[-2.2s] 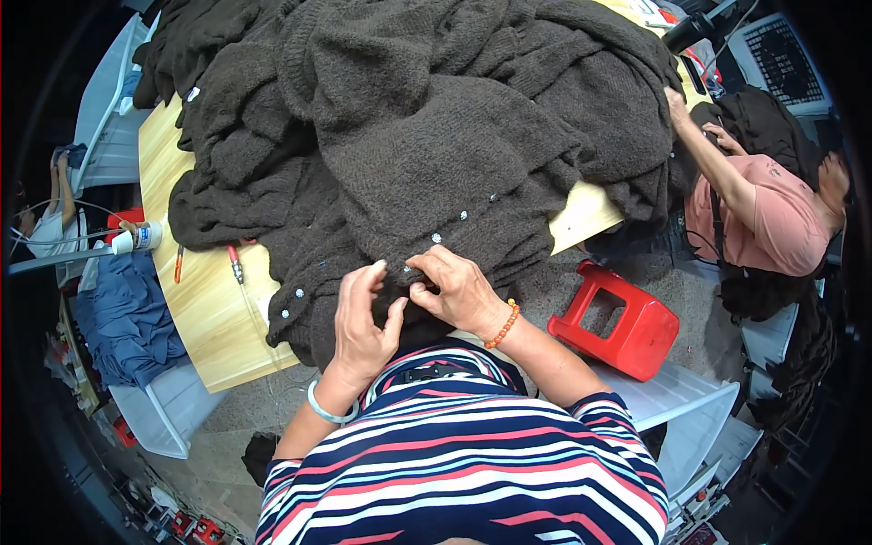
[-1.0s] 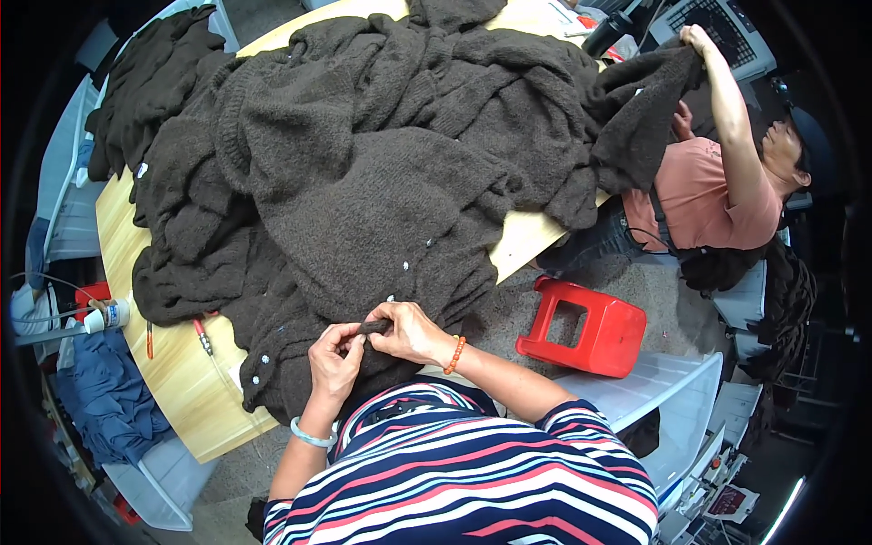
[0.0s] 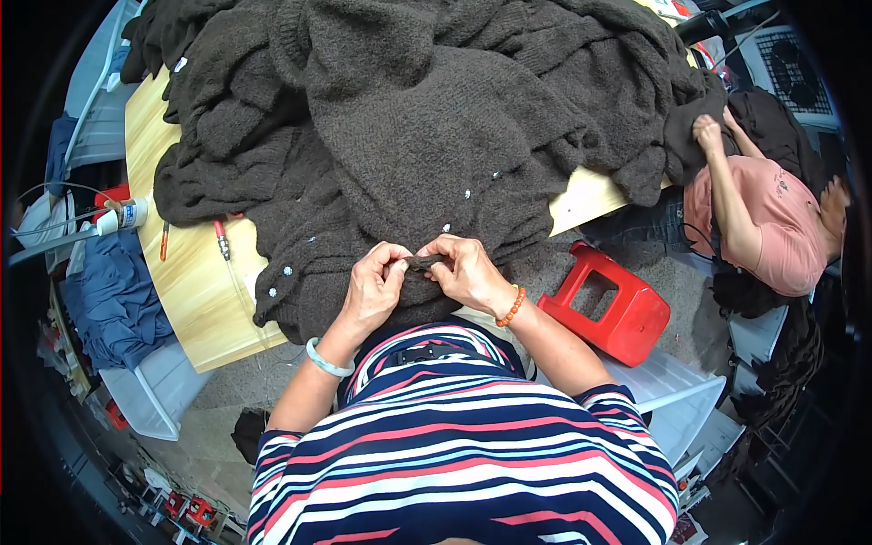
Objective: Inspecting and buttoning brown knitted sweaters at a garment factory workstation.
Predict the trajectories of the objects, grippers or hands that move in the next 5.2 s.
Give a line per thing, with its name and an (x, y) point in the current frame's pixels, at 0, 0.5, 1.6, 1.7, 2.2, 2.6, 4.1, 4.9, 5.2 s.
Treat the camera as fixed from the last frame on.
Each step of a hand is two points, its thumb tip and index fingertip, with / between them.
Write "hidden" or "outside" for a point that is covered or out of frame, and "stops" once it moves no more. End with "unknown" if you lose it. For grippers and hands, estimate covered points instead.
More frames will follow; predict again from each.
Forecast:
brown knitted button sweater: (422, 157) (421, 159) (421, 159) (421, 159) (426, 158) (427, 148) (436, 145) (454, 144) (454, 147)
left hand: (403, 262)/(408, 261) (403, 262)/(408, 262) (410, 279)/(403, 276) (411, 280)/(403, 278) (407, 276)/(402, 270) (398, 270)/(394, 244) (414, 244)/(418, 232) (413, 244)/(414, 242) (408, 262)/(413, 243)
right hand: (433, 264)/(422, 257) (424, 274)/(416, 272) (419, 270)/(418, 276) (420, 268)/(418, 274) (416, 268)/(417, 270) (441, 268)/(440, 256) (437, 271)/(438, 259) (425, 261)/(427, 238) (425, 258)/(429, 242)

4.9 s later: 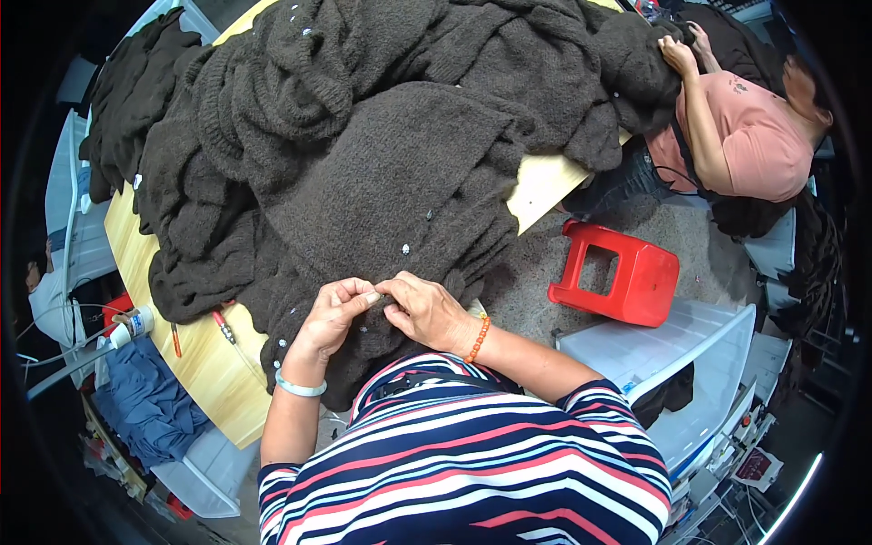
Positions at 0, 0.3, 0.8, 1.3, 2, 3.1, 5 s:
left hand: (374, 296)/(375, 293) (377, 312)/(375, 294) (368, 295)/(370, 290) (370, 293)/(373, 288) (371, 299)/(371, 295) (397, 310)/(390, 305) (395, 280)/(399, 272)
right hand: (389, 308)/(383, 287) (389, 304)/(388, 289) (391, 299)/(384, 287) (400, 293)/(389, 284) (394, 304)/(392, 300) (412, 299)/(407, 289) (411, 286)/(409, 275)

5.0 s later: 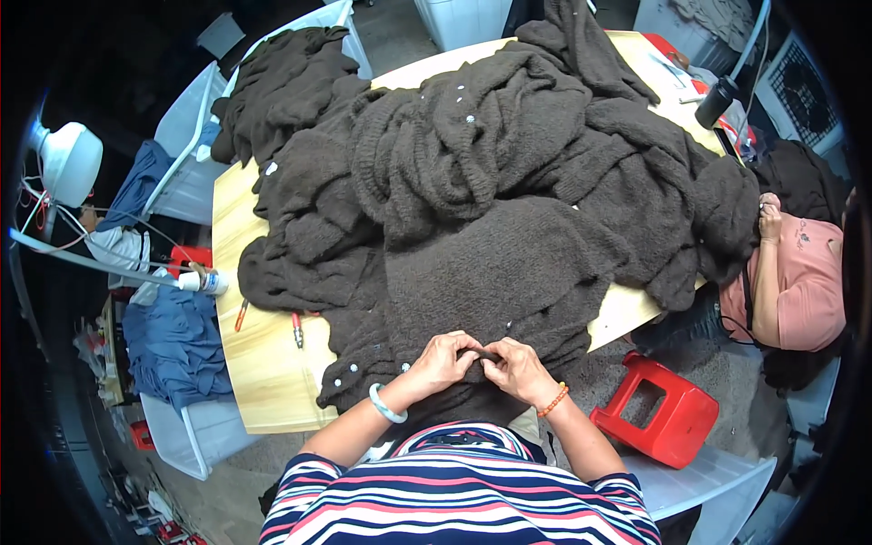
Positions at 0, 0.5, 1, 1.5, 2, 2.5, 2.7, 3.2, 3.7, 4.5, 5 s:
brown knitted button sweater: (477, 272) (490, 273) (494, 277) (490, 276) (508, 274) (498, 279) (499, 274) (493, 274) (494, 274) (492, 263) (499, 264)
left hand: (474, 354)/(480, 348) (469, 349)/(471, 346) (467, 353)/(469, 351) (464, 353)/(465, 352) (459, 352)/(460, 352) (431, 343)/(428, 335) (485, 370)/(496, 342) (481, 366)/(483, 359) (480, 363)/(484, 354) (484, 327)/(480, 322) (492, 331)/(491, 337)
right hand: (486, 362)/(487, 353) (492, 358)/(486, 351) (489, 363)/(485, 357) (480, 365)/(475, 366) (473, 363)/(471, 362) (495, 369)/(496, 362) (496, 370)/(495, 362) (500, 365)/(501, 357) (501, 368)/(501, 359) (499, 355)/(499, 346) (502, 347)/(504, 329)

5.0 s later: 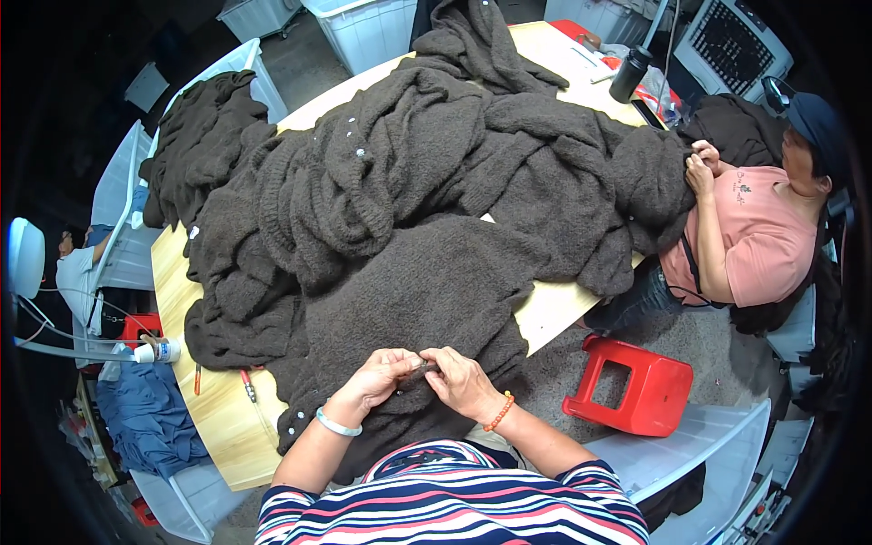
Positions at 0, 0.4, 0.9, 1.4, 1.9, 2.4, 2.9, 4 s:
left hand: (418, 359)/(420, 364) (416, 359)/(419, 363) (422, 372)/(425, 364) (418, 370)/(420, 365) (421, 370)/(421, 365) (422, 372)/(423, 368) stops
right hand: (430, 373)/(428, 356) (428, 375)/(425, 359) (436, 374)/(434, 363) (442, 373)/(435, 362) (441, 375)/(435, 363) (443, 376)/(437, 367) (433, 383)/(430, 376) (435, 385)/(432, 381)

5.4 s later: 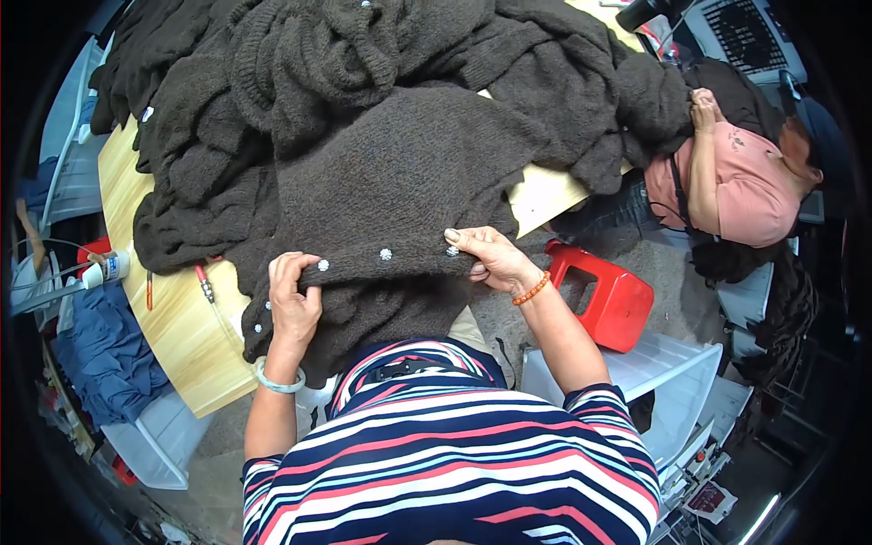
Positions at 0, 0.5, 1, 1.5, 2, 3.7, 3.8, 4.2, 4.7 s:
brown knitted button sweater: (388, 184) (382, 184) (395, 179) (435, 173) (418, 188) outside outside hidden hidden
brown knitted button sweater: (381, 311) (381, 311) (381, 311) (381, 311) (381, 311) (381, 311) (381, 311) (356, 241) (407, 210)
left hand: (307, 283)/(312, 260) (296, 274)/(290, 259) (296, 271)/(281, 254) (365, 300)/(353, 262) (286, 311)/(274, 272) unknown
right hand: (447, 231)/(457, 250) (453, 254)/(471, 258) (477, 229)/(482, 236) (466, 253)/(470, 166) (477, 215)/(469, 170) (502, 116)/(490, 100) (485, 134)/(475, 121) (444, 271)/(413, 212) (502, 164)/(475, 145)

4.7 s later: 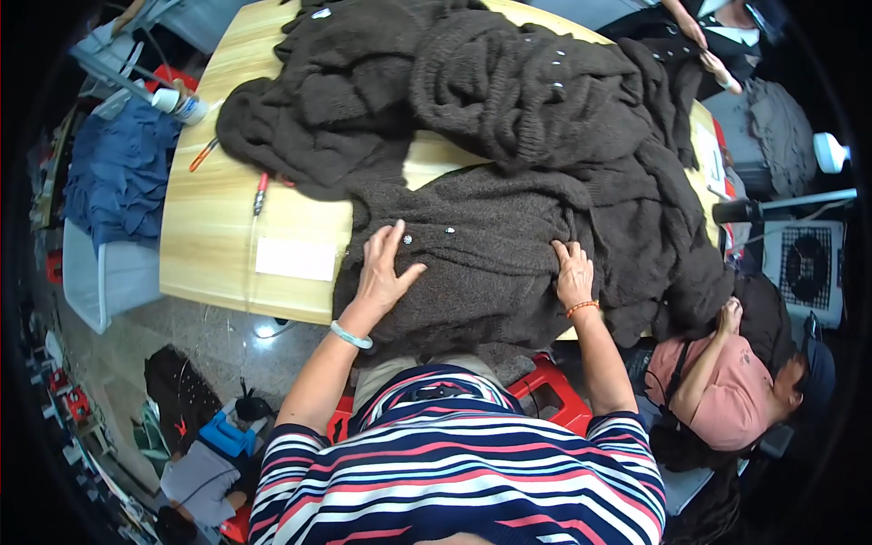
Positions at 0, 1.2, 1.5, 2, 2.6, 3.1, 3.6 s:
brown knitted button sweater: (470, 259) (469, 250) (491, 256) (491, 254) (493, 259) (476, 270) (495, 275)
left hand: (413, 266)/(397, 221) (398, 355)/(380, 336) (383, 341)/(378, 324) (437, 345)/(436, 322) (448, 397)/(448, 380) (416, 389)/(414, 375) (355, 378)/(351, 371)
right hand: (561, 271)/(552, 244) (491, 316)/(489, 287) (462, 330)/(448, 301) (479, 270)/(479, 258) (479, 366)/(468, 336) (561, 368)/(555, 350) (639, 381)/(637, 373)

